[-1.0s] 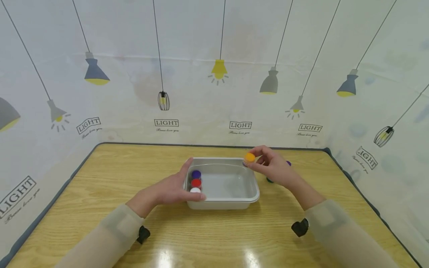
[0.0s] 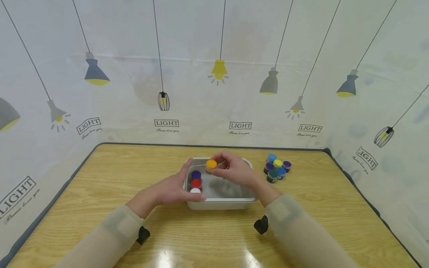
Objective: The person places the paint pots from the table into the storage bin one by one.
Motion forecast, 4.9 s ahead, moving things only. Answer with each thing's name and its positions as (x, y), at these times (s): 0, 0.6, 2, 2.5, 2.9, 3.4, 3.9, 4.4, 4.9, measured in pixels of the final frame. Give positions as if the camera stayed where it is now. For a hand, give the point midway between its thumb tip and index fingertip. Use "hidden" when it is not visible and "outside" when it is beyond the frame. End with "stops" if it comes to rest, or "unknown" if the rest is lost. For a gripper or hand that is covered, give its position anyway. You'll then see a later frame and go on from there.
orange paint pot: (211, 165) (206, 172) (207, 178) stops
right hand: (211, 165) (206, 171) (210, 176) (209, 176) (210, 177) (210, 175) (230, 157) (273, 160) (289, 163)

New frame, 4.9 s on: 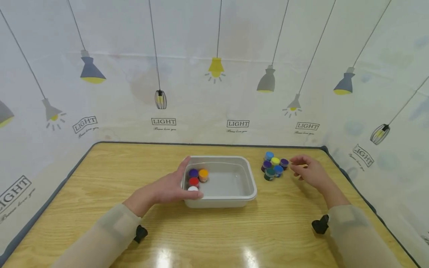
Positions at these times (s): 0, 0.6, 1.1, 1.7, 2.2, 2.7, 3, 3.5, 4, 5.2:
purple paint pot: (284, 164) (284, 164) (286, 164) (290, 166) (287, 157) (261, 159) (247, 160) (227, 166) (214, 170) (208, 183)
right hand: (286, 161) (281, 159) (282, 162) (286, 164) (282, 155) (258, 159) (245, 161) (226, 166) (213, 170) (209, 181)

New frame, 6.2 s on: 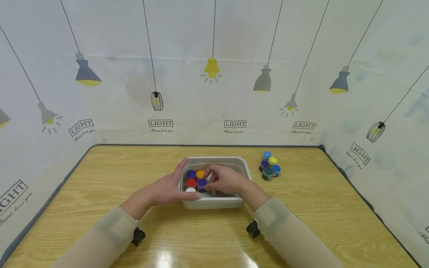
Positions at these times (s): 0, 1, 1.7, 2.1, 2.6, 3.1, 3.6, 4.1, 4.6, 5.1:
blue paint pot: (276, 170) (276, 170) hidden hidden (276, 170) (277, 172) (281, 173) (274, 165) (247, 169) (225, 173)
right hand: (206, 181) (212, 162) (258, 159) (271, 164) (273, 166) (272, 169) (276, 169) (271, 162) (246, 168) (225, 172)

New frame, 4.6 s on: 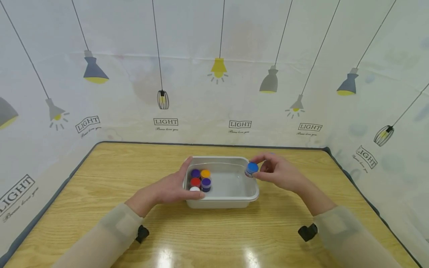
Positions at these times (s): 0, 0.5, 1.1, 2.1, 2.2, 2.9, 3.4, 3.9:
blue paint pot: (252, 170) (230, 174) (213, 178) (207, 190) stops
right hand: (251, 168) (230, 172) (213, 176) (209, 189) stops

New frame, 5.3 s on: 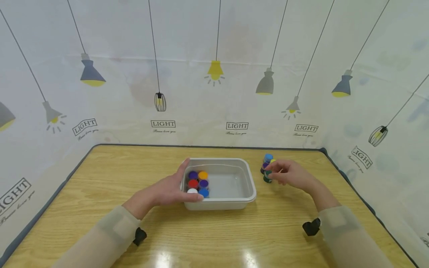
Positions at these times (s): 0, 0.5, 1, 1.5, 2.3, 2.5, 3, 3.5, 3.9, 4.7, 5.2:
dark green paint pot: (267, 176) (269, 176) (269, 180) (266, 177) (243, 168) (232, 169) (218, 169) (216, 174) (216, 178) stops
right hand: (265, 171) (268, 173) (267, 176) (265, 175) (242, 167) (233, 168) (218, 168) (217, 173) stops

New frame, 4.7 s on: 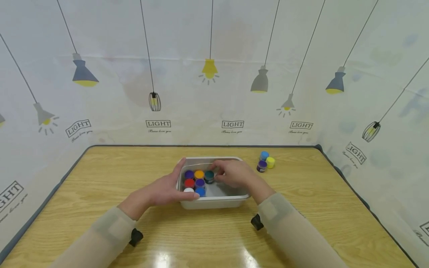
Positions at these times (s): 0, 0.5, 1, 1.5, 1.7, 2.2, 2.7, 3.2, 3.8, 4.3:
right hand: (213, 173) (212, 174) (215, 167) (241, 160) (254, 162) (271, 162) (270, 159) (267, 159) (270, 161) (273, 155)

